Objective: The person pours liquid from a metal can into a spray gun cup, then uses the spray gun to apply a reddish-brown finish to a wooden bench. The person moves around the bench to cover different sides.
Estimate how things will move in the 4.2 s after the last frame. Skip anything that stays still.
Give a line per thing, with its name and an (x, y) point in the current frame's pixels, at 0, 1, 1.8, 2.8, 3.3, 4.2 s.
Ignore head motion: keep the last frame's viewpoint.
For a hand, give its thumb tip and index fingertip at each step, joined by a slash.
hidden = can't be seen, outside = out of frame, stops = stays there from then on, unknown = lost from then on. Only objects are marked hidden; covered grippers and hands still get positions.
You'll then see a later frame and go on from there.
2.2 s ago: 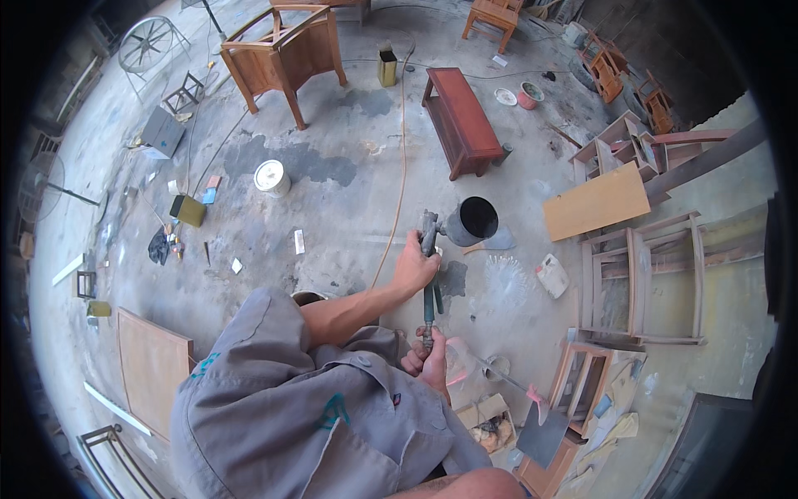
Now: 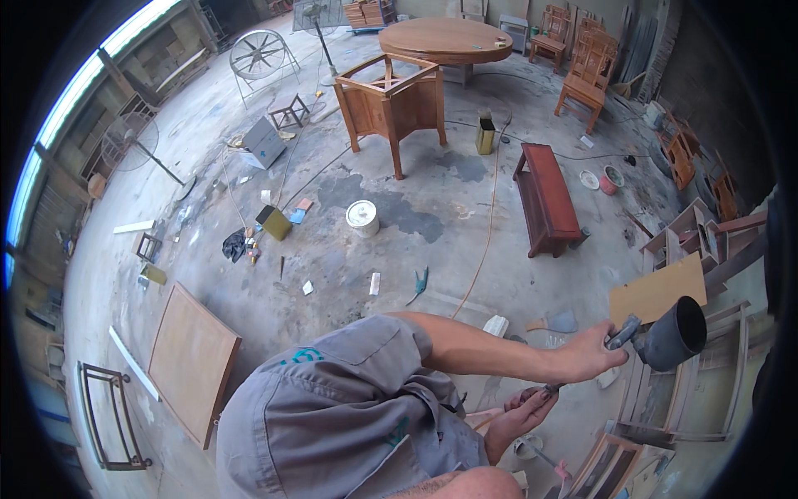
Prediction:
spray gun with black cup: (641, 334) (644, 361) (549, 271) (517, 160) (519, 135) (541, 110)
orange air hose: (487, 237) (494, 261) (486, 258) (486, 258) (497, 158) (502, 139)
left hand: (622, 358)/(611, 342) (623, 381)/(634, 338) (540, 300)/(529, 262) (472, 210)/(476, 216) (506, 172)/(513, 177) (513, 133)/(522, 141)
right hand: (545, 391)/(549, 380) (554, 420)/(532, 415) (498, 309)/(538, 283) (500, 166)/(505, 162) (506, 139)/(510, 137) (527, 108)/(532, 112)

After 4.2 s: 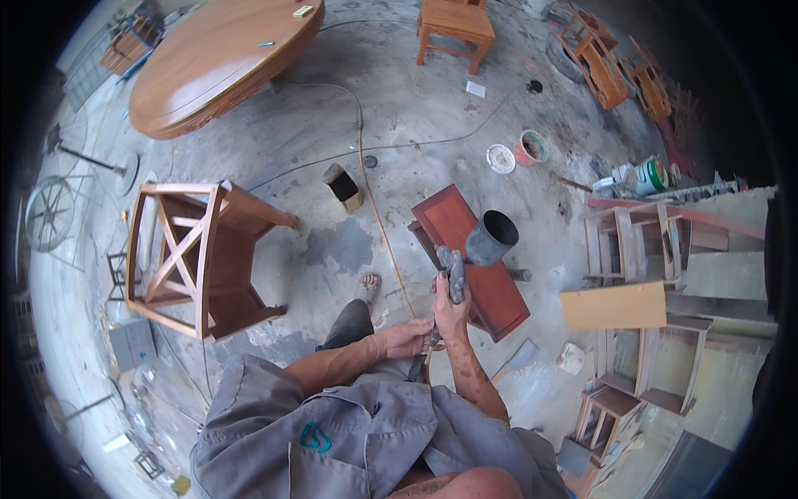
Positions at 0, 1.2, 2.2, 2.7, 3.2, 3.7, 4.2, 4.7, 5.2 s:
spray gun with black cup: (466, 259) (496, 291) (476, 291) (474, 297) (485, 317) (483, 314) (484, 314) (486, 317) (490, 323)
orange air hose: (389, 249) (514, 317) stops
left hand: (428, 325)/(444, 322) (378, 282)/(384, 263) (365, 255)/(372, 244) (357, 256)/(359, 248) (348, 258)/(346, 250) (355, 260)/(352, 250) (348, 259)/(346, 249) (348, 258)/(345, 249) (321, 254)/(322, 245)
right hand: (440, 277)/(447, 262) (476, 284)/(490, 283) (459, 283)/(475, 284) (458, 289)/(471, 290) (476, 308)/(482, 310) (473, 305)/(479, 307) (474, 305)/(481, 307) (476, 308)/(483, 310) (480, 314)/(487, 316)

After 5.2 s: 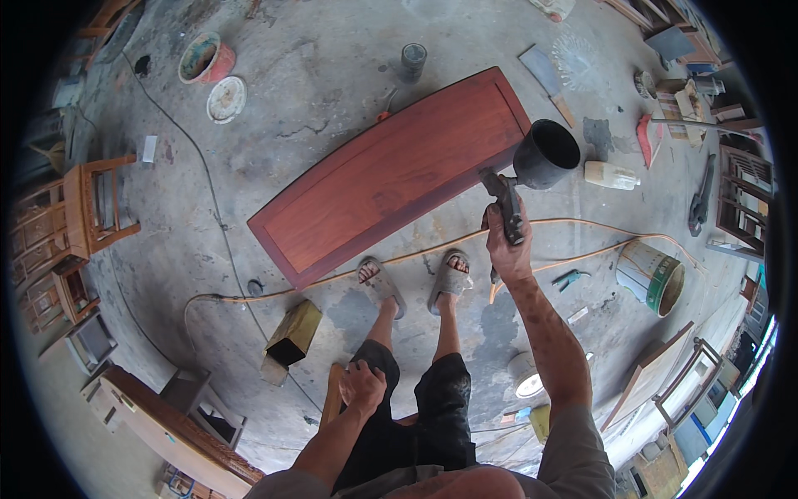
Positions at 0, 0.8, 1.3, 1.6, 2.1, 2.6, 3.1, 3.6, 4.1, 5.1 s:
spray gun with black cup: (515, 186) (533, 174) (542, 164) (548, 173) (549, 168) (550, 175) (558, 241) (601, 348) (619, 367) (628, 357)
left hand: (372, 372)/(361, 368) (376, 369)/(363, 368) (375, 369)/(363, 368) (375, 369)/(363, 369) (375, 369)/(362, 368) (374, 370)/(363, 370) (410, 334)/(409, 329) (591, 329)/(575, 324) (626, 350)/(613, 345) (629, 333)/(616, 326)
right hand: (492, 207)/(498, 184) (509, 190)/(514, 170) (517, 178)/(521, 159) (523, 186)/(529, 168) (522, 181)/(529, 162) (525, 188)/(530, 171) (531, 265)/(540, 228) (567, 367)/(593, 340) (589, 371)/(584, 359) (607, 372)/(613, 346)

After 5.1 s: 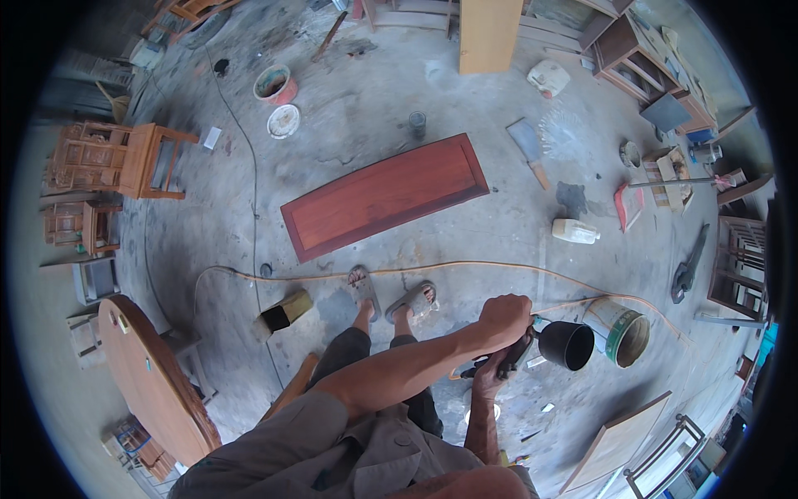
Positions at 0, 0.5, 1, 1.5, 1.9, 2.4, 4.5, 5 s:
spray gun with black cup: (531, 342) (550, 289) (548, 290) (543, 290) (534, 283) (529, 280) (490, 270) (493, 271)
orange air hose: (486, 262) (497, 263) (503, 261) (505, 259) (494, 257) (569, 268) stops
left hand: (530, 320)/(522, 315) (499, 311)/(505, 310) (487, 327)/(495, 328) (484, 328)/(492, 332) (480, 324)/(487, 330) (473, 319)/(478, 314) (470, 320)/(489, 313) (472, 323)/(486, 320)
right hand: (505, 344)/(518, 331) (522, 298)/(541, 280) (521, 298)/(538, 281) (520, 300)/(538, 282) (507, 297)/(522, 278) (496, 296)/(514, 275) (457, 298)/(486, 263) (451, 306)/(465, 281)

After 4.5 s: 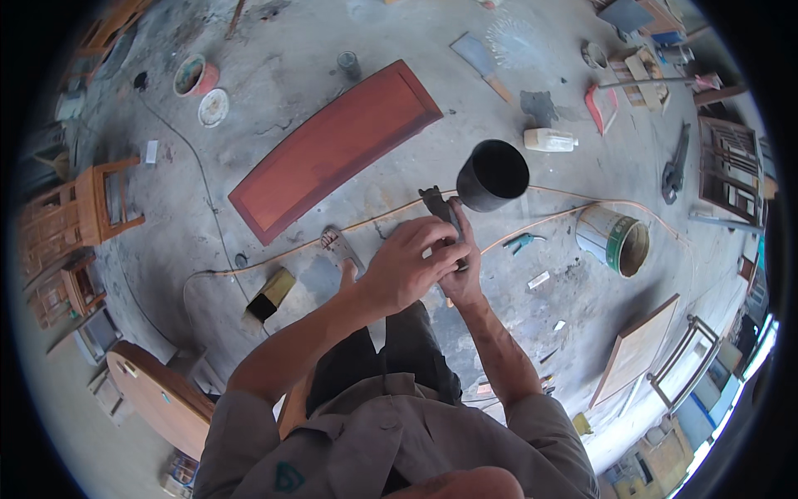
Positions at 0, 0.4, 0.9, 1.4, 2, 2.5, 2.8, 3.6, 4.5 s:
spray gun with black cup: (461, 207) (466, 207) (468, 230) (462, 234) (461, 220) (437, 154) (425, 148) (404, 159) (437, 137)
left hand: (449, 272)/(469, 260) (453, 274)/(468, 267) (428, 267)/(443, 246) (403, 234)/(406, 215) (372, 272)/(358, 254) (352, 316)/(328, 302) (344, 318)/(331, 305) (333, 314)/(329, 303) (336, 310)/(330, 296)
right hand: (431, 246)/(456, 200) (426, 257)/(436, 225) (438, 257)/(456, 223) (439, 258)/(453, 228) (440, 245)/(449, 215) (419, 173)/(427, 152) (405, 166)/(412, 150) (391, 178)/(396, 158) (418, 149)/(427, 135)

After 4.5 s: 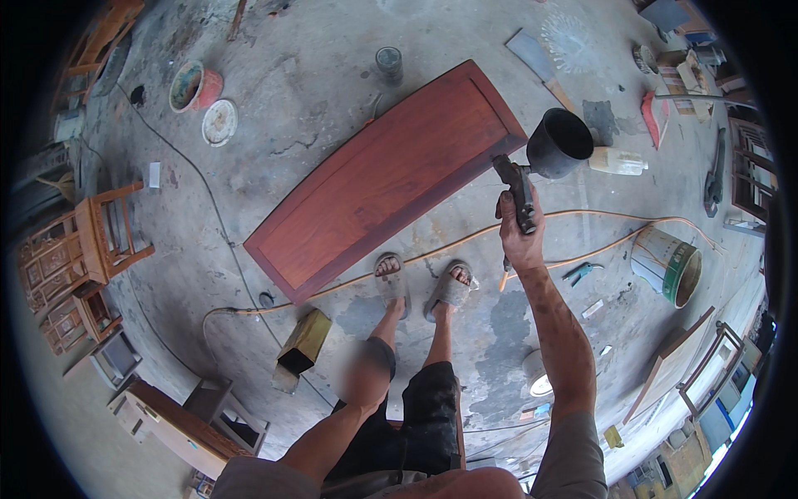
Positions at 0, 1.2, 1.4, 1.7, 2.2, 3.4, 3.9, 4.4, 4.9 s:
spray gun with black cup: (527, 177) (532, 171) (533, 175) (536, 174) (552, 220) (524, 210) stops
left hand: (385, 371)/(377, 355) (375, 371)/(370, 360) (376, 372)/(371, 362) (368, 371)/(365, 362) (411, 301)/(398, 300) (492, 220)/(492, 216) (492, 223)/(489, 221) stops
right hand: (504, 194)/(512, 172) (510, 187)/(515, 166) (511, 190)/(517, 169) (514, 191)/(518, 170) (534, 226)/(545, 211) (510, 216)/(517, 205) stops

